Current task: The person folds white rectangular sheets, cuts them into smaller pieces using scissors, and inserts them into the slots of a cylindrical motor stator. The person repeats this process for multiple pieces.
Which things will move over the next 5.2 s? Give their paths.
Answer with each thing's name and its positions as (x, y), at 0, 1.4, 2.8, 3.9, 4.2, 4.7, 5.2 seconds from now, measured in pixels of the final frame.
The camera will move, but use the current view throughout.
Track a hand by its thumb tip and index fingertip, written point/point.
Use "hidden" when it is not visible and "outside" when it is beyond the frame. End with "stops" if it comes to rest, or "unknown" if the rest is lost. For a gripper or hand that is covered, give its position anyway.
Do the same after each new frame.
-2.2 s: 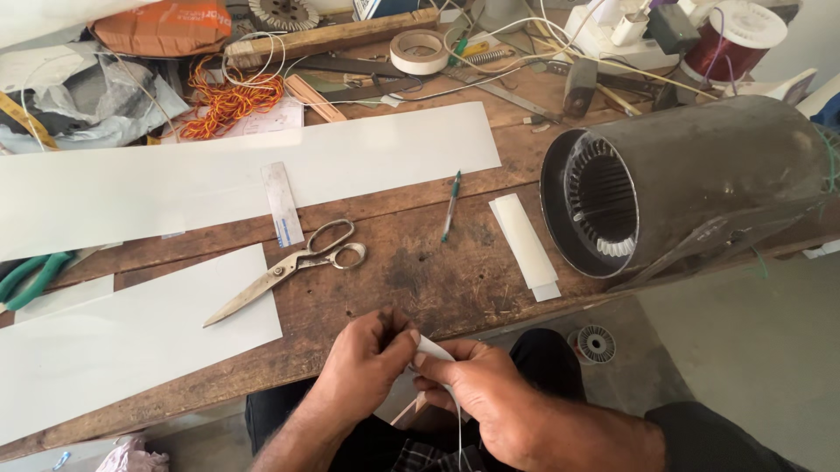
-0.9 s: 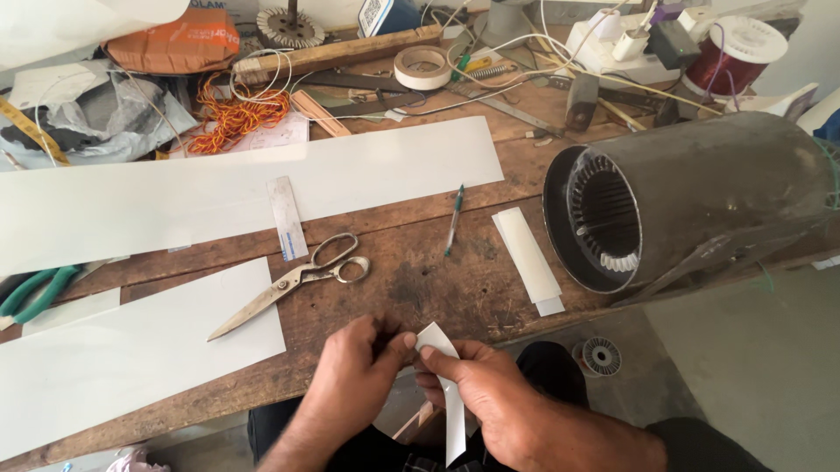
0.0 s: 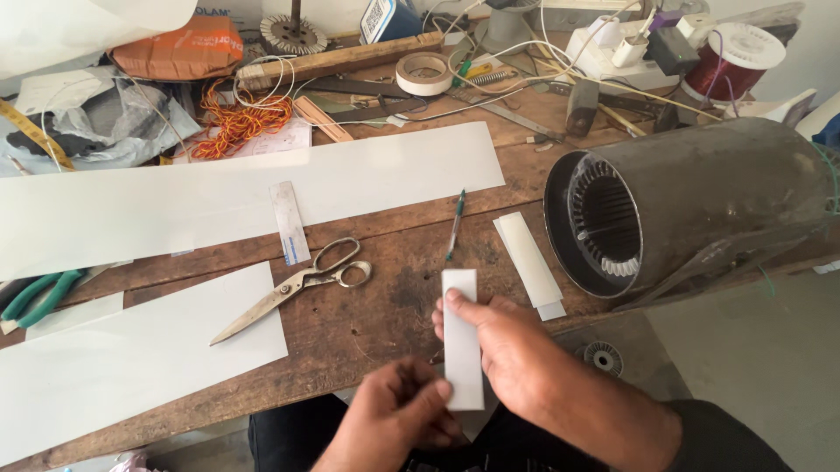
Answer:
small white paper strip: (461, 340) (412, 430) (276, 471) (360, 433) (397, 409) (446, 379) (462, 375)
left hand: (447, 383)/(445, 391) (362, 389)/(359, 388) (238, 450)/(251, 451) (295, 407)/(299, 407) (332, 387)/(330, 380) (385, 368)/(377, 378) (410, 363)/(402, 368)
right hand: (454, 297)/(444, 307) (387, 385)/(380, 389) (270, 451)/(277, 445) (318, 419)/(318, 416) (352, 396)/(350, 397) (409, 380)/(406, 375) (427, 371)/(425, 367)

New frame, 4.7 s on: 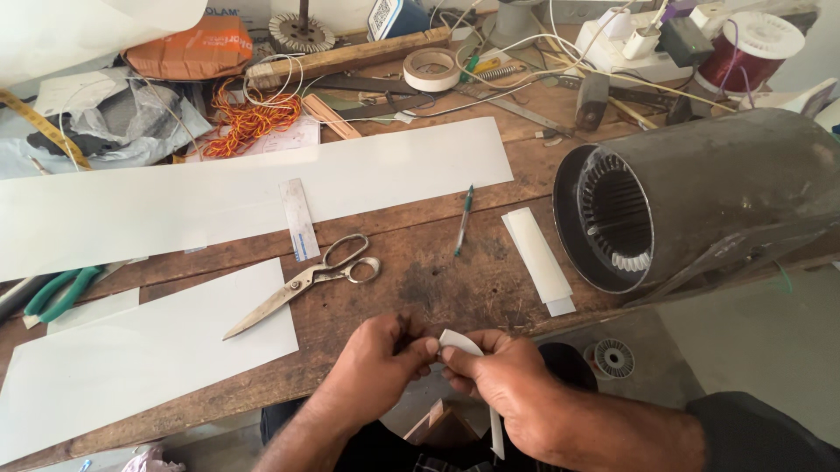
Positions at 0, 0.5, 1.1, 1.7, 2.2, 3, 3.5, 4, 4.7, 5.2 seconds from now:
small white paper strip: (478, 354) (490, 353) (484, 351) (441, 361) (472, 334) (478, 337) (474, 320) (457, 317) (465, 336) (468, 331)
left hand: (429, 344)/(422, 353) (446, 342)/(439, 347) (442, 318)/(435, 312) (340, 310)/(332, 275) (475, 309)/(469, 283) (473, 302)/(469, 283) (381, 260)/(379, 243) (378, 280)/(377, 263) (431, 293)/(433, 296) (432, 296)/(435, 298)
right hand: (447, 354)/(443, 351) (460, 349)/(458, 347) (457, 329)/(453, 332) (415, 336)/(414, 336) (447, 313)/(442, 314) (453, 313)/(450, 313) (450, 294)/(446, 295) (436, 293)/(432, 294) (442, 308)/(438, 308) (449, 305)/(441, 307)

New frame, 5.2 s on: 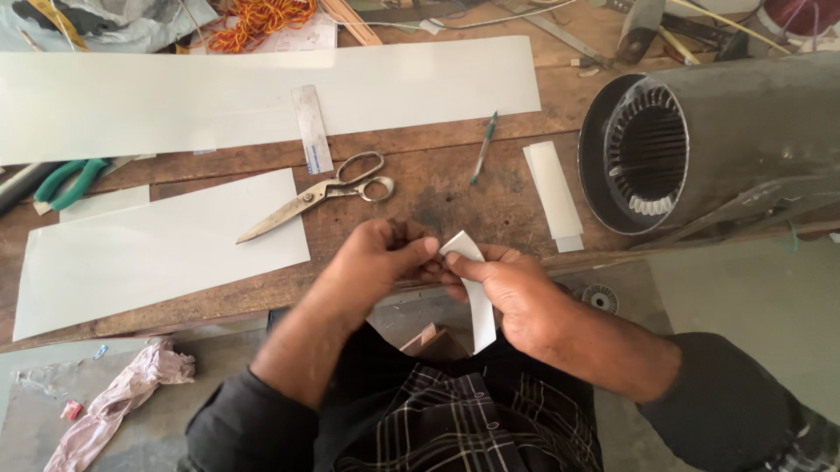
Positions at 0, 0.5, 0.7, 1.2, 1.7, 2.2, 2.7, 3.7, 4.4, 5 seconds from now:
small white paper strip: (476, 290) (468, 294) (466, 293) (456, 288) (402, 336) (425, 277) (452, 269) (484, 245) (465, 268) (473, 259)
large metal scissors: (312, 195) (312, 195) (312, 195) (312, 195) (312, 195) (312, 195) (342, 182) (454, 230) (449, 227) (458, 213)
left hand: (436, 246)/(438, 249) (434, 247)/(421, 245) (423, 247)/(413, 245) (451, 297)/(443, 286) (438, 274)/(424, 276) (371, 222)/(352, 201) (357, 198)/(335, 167) (493, 229)/(469, 216) (488, 220)/(465, 212) (495, 212)/(471, 206)
right hand: (454, 257)/(443, 258) (446, 259)/(435, 266) (449, 263)/(440, 274) (461, 260)/(448, 275) (449, 285)/(443, 290) (476, 263)/(472, 272) (494, 261)/(488, 271) (503, 245)/(496, 256) (504, 241)/(496, 252) (509, 235)/(499, 248)

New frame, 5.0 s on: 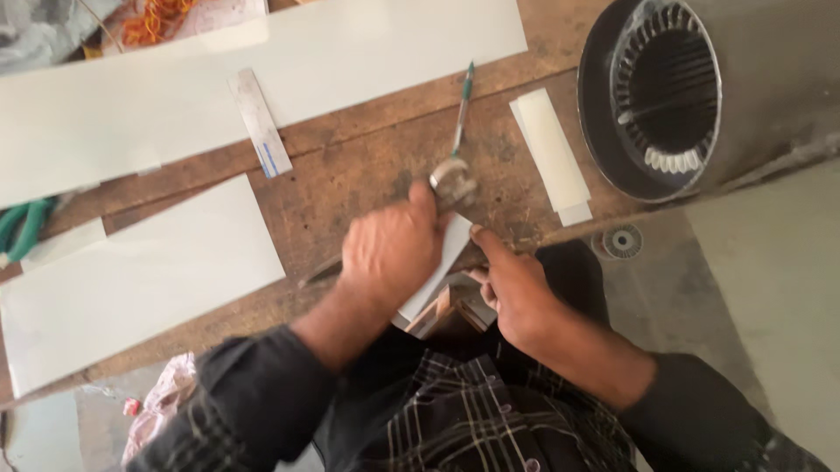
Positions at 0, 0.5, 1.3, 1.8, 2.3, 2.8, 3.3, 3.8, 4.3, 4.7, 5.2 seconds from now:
small white paper strip: (440, 266) (472, 252) (456, 233) (447, 229) (437, 230) (440, 227) (438, 229) (446, 296) (481, 259) (446, 255) (438, 248)
large metal scissors: (400, 229) (412, 245) (350, 291) (340, 287) (318, 281) (325, 283) (316, 275) (363, 279) (458, 225) (386, 228) (330, 306)
left hand: (450, 220)/(421, 213) (486, 248)/(439, 220) (391, 273)/(366, 259) (382, 267)/(356, 255) (365, 259)/(341, 252) (370, 262)/(347, 250) (360, 243)/(333, 219) (390, 260)/(387, 249) (503, 223)/(479, 199) (434, 229)/(411, 218) (373, 284)/(347, 267)
right hand: (478, 233)/(470, 248) (455, 274)/(447, 282) (411, 270)/(407, 279) (410, 268)/(406, 275) (399, 261)/(394, 275) (400, 257)/(403, 280) (402, 259)/(406, 278) (501, 273)/(498, 283) (457, 281)/(450, 296) (410, 273)/(407, 297) (396, 278)/(396, 290)

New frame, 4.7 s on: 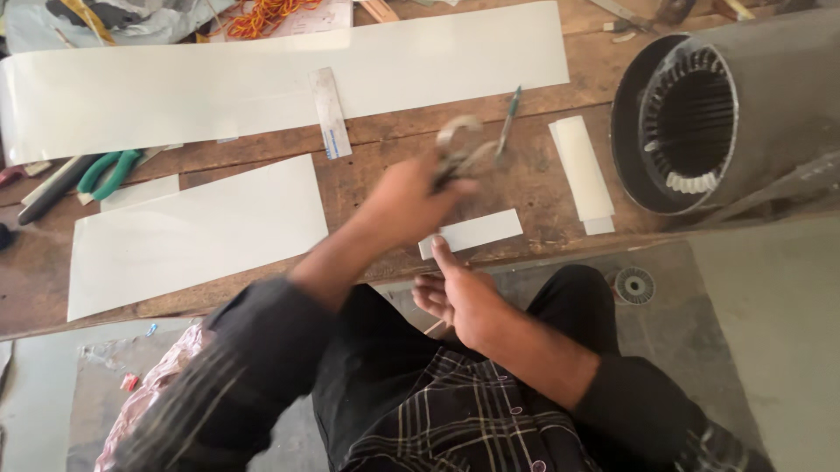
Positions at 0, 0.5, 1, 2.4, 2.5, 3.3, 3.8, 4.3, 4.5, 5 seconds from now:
small white paper strip: (471, 233) (465, 227) (462, 226) (458, 239) (478, 231) (490, 226) (491, 224) (480, 237) (470, 243) (501, 236)
large metal scissors: (430, 181) (374, 253) (360, 236) (381, 231) (428, 227) (444, 213) (440, 215) (434, 209) (380, 194) (367, 170)
left hand: (469, 193)/(448, 186) (406, 239)/(384, 224) (393, 227)/(372, 216) (438, 212)/(411, 213) (473, 222)/(450, 220) (501, 205)/(479, 192) (502, 193)/(473, 171) (487, 188)/(471, 176) (427, 176)/(432, 145) (494, 241)/(487, 223)
right hand: (437, 243)/(429, 269) (423, 249)/(420, 261) (419, 249)/(423, 274) (507, 233)/(507, 248) (507, 233)/(508, 252) (512, 227)/(520, 252) (515, 221)/(520, 248) (520, 225)/(522, 249) (520, 228)/(517, 249) (521, 249)/(513, 260)

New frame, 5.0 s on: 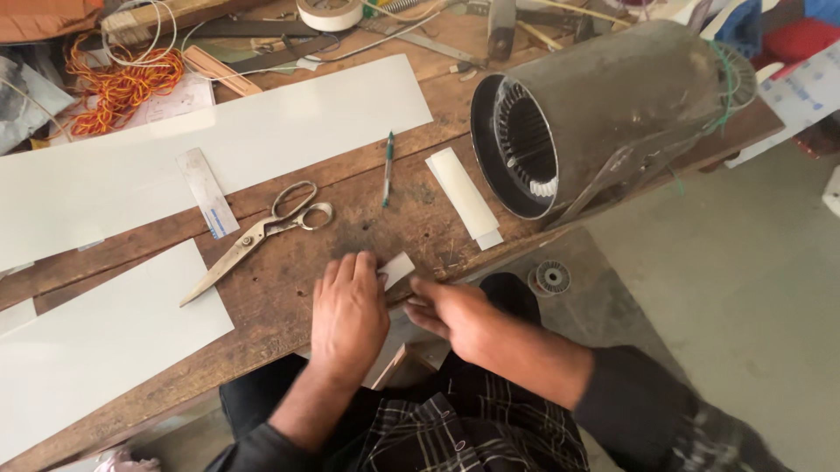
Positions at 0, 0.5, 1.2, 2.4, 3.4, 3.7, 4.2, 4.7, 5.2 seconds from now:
small white paper strip: (391, 273) (406, 317) (487, 177) (515, 148) (520, 147) stops
left hand: (382, 280)/(372, 264) (414, 330)/(411, 298) (496, 183)/(491, 161) (498, 166)/(506, 142) (500, 159)/(501, 147) (497, 164)/(498, 150) (500, 159)/(503, 150) (502, 158)/(504, 150) (506, 155)/(505, 152)
right hand: (416, 279)/(411, 291) (437, 315)/(433, 310) (630, 225)/(618, 226) (684, 47)/(706, 54) (687, 45)/(706, 61) (696, 44)/(707, 57) (684, 45)/(705, 50) (688, 43)/(720, 45) (699, 37)/(717, 46)

